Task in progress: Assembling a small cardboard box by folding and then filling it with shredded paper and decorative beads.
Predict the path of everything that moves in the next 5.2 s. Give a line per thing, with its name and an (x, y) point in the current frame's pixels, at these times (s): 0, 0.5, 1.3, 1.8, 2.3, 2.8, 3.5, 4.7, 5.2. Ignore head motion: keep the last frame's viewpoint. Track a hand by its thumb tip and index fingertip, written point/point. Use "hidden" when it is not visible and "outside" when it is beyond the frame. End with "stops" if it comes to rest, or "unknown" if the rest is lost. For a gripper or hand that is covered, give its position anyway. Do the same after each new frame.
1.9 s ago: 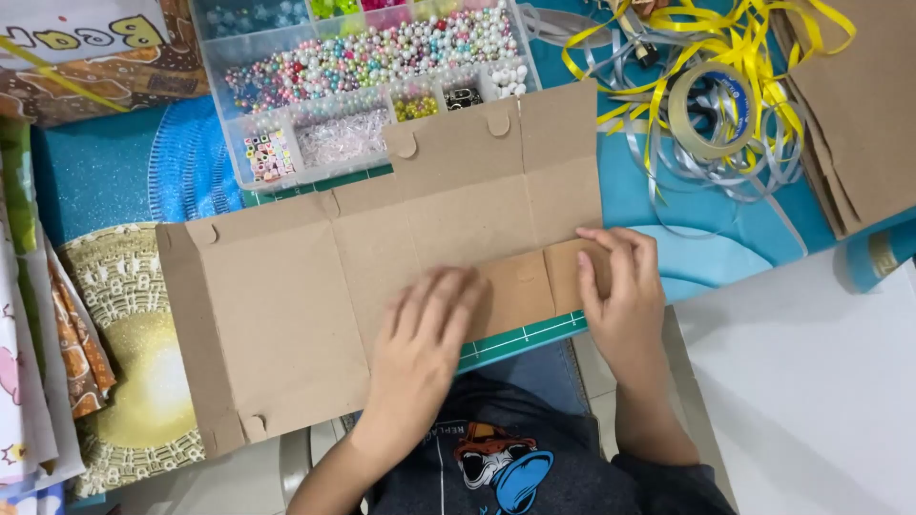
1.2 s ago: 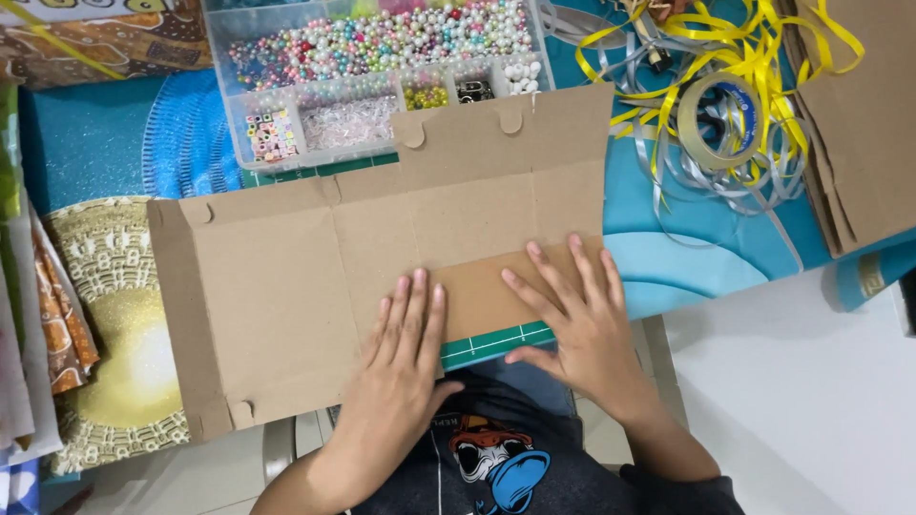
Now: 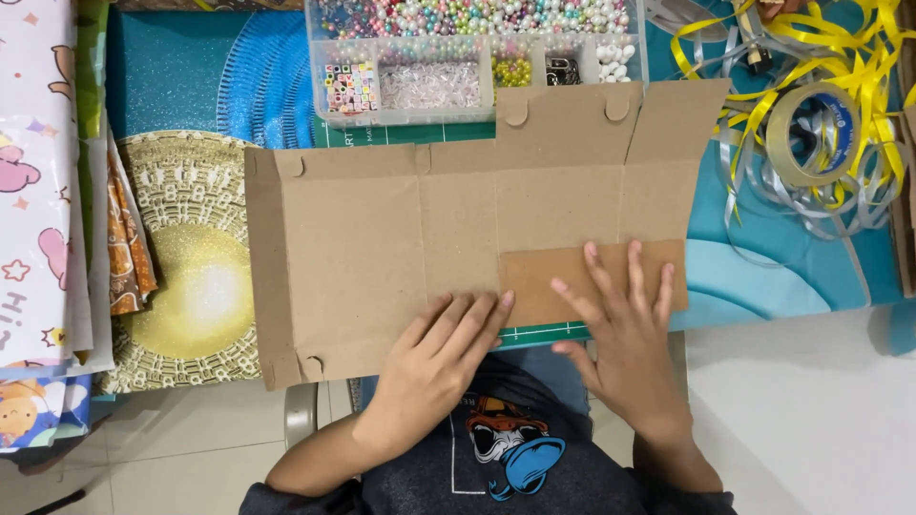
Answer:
brown cardboard box blank: (472, 240) (476, 238) (471, 237) (490, 236) stops
left hand: (487, 332)/(507, 294) (456, 374)/(471, 319) (352, 323)/(202, 295) (323, 318)/(297, 277) (281, 310)/(311, 252) (278, 204)/(297, 132) (391, 308)/(383, 191) (393, 194)/(413, 180) (425, 221)/(428, 148)
right hand: (551, 348)/(555, 279) (491, 396)/(480, 322) (482, 388)/(473, 321) (425, 404)/(391, 331) (415, 397)/(378, 324) (417, 383)/(378, 322) (415, 384)/(378, 320) (417, 376)/(377, 321) (417, 375)/(378, 321)

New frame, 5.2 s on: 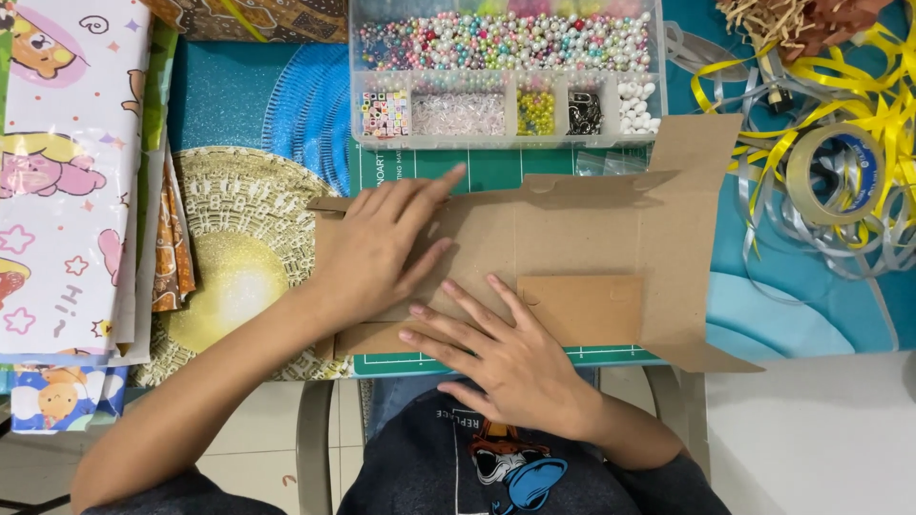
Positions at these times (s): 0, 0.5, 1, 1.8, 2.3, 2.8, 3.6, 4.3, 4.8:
brown cardboard box blank: (515, 259) (515, 262) (514, 262) (489, 277) (489, 277) (484, 280) (482, 279) (486, 288) (484, 289)
left hand: (452, 240)/(459, 173) (491, 360)/(483, 217) (491, 345)/(485, 217) (591, 413)/(639, 334) (580, 396)/(643, 330) (577, 382)/(627, 332) (591, 366)/(640, 332) (637, 365)/(604, 267) (633, 368)/(612, 268)
right hand: (434, 389)/(401, 333) (453, 377)/(441, 345) (642, 381)/(649, 342) (637, 306)/(628, 254) (624, 183)/(620, 129) (606, 283)/(602, 259) (615, 278)/(590, 237) (614, 276)/(626, 211) (599, 319)/(629, 238)

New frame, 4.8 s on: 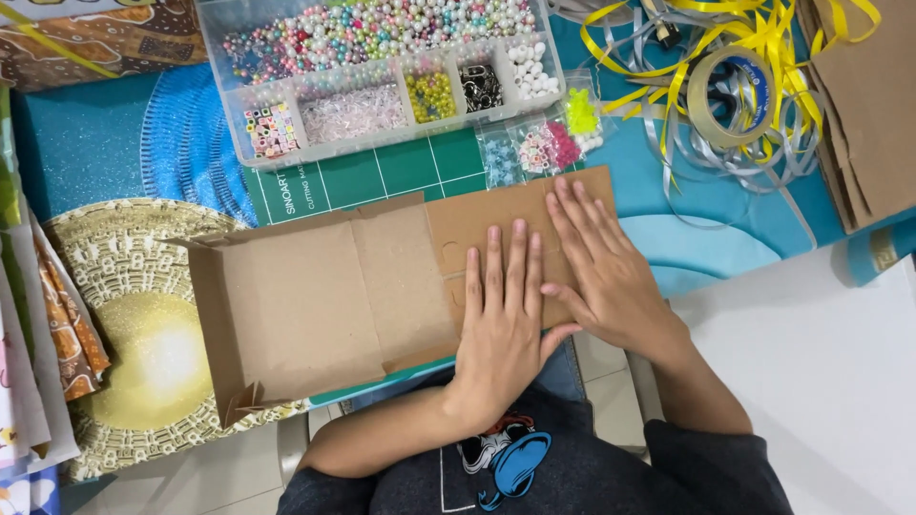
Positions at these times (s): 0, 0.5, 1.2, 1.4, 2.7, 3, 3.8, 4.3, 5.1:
left hand: (583, 324)/(539, 234) (580, 332)/(573, 248) (575, 331)/(571, 301) (570, 346)/(568, 321) (410, 380)/(416, 341) (333, 393)/(192, 391) (272, 380)/(195, 339) (275, 380)/(265, 333) (313, 343)/(255, 357)
right hand: (537, 287)/(547, 200) (604, 255)/(597, 218) (602, 318)/(535, 207) (528, 277)/(493, 213) (512, 337)/(499, 257) (477, 370)/(494, 257) (466, 351)/(483, 260) (468, 352)/(461, 289) (468, 354)/(456, 292)

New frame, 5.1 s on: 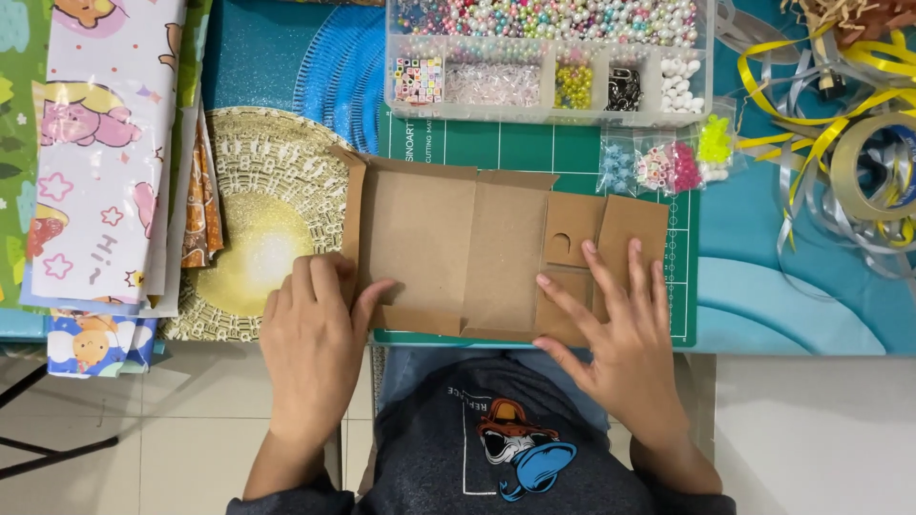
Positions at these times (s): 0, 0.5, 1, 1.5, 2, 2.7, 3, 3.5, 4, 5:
left hand: (396, 284)/(344, 279) (411, 324)/(443, 172) (410, 316)/(442, 207) (410, 314)/(439, 207) (403, 316)/(427, 210) (411, 334)/(350, 202) (410, 334)/(359, 190) (410, 334)/(360, 168) (410, 328)/(361, 181) (451, 278)/(386, 180)
right hand: (532, 341)/(542, 278) (534, 342)/(541, 277) (572, 330)/(544, 278) (500, 337)/(519, 195) (476, 323)/(462, 205) stops

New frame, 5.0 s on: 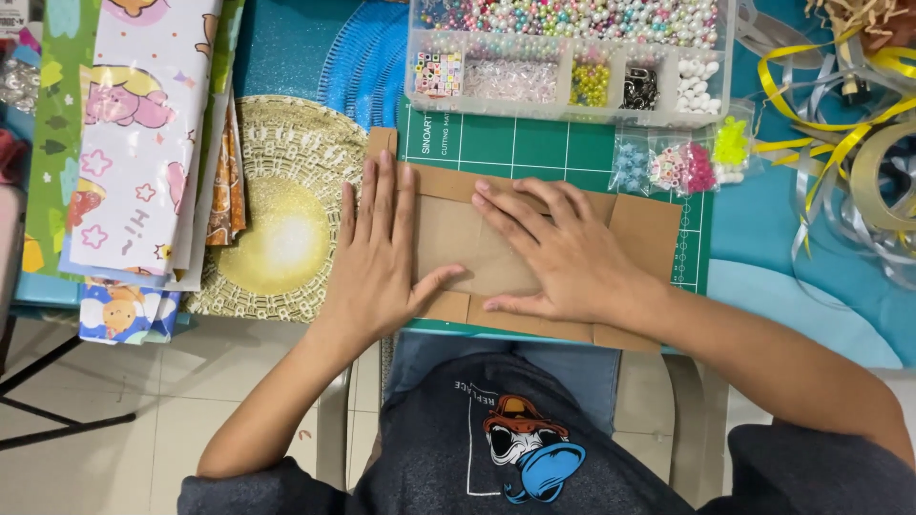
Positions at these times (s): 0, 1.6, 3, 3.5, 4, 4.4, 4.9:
left hand: (463, 267)/(405, 169) (589, 315)/(575, 238) (614, 382)/(645, 348) (606, 341)/(629, 333) (606, 350)/(620, 329) (633, 394)/(647, 329) (634, 375)/(651, 344)
right hand: (483, 311)/(474, 200) (823, 420)/(845, 397) (736, 225)/(762, 178) (718, 355)/(709, 360) (689, 359)/(671, 337) (651, 378)/(658, 351) (688, 178)/(682, 193)

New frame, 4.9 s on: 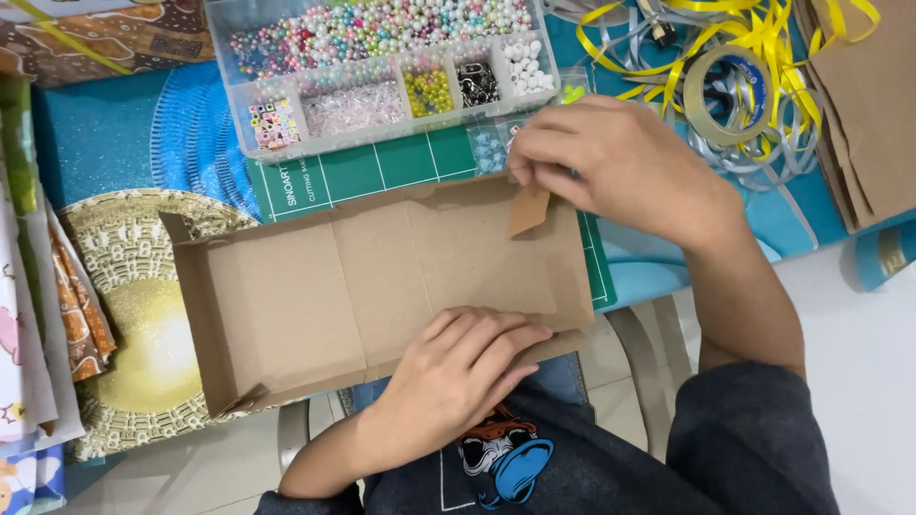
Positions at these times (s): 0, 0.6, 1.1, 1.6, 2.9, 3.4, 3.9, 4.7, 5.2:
brown cardboard box blank: (398, 288) (396, 283) (395, 279) (396, 279) (397, 286) (393, 288) (398, 284) (392, 281) (398, 266)
left hand: (536, 363)/(542, 329) (508, 325)/(539, 316) (536, 345)/(532, 324) (545, 335)/(556, 322) (535, 336)/(551, 327) (558, 372)/(549, 339) (437, 398)/(412, 327) (381, 368)/(358, 384) (369, 350)/(361, 365)
right hand: (527, 161)/(526, 177) (530, 171)/(526, 158) (569, 330)/(570, 333) (561, 339)/(558, 354) (570, 340)/(573, 348) (578, 341)/(585, 337) (565, 324)/(564, 321) (479, 357)/(479, 361) (501, 370)/(509, 368)

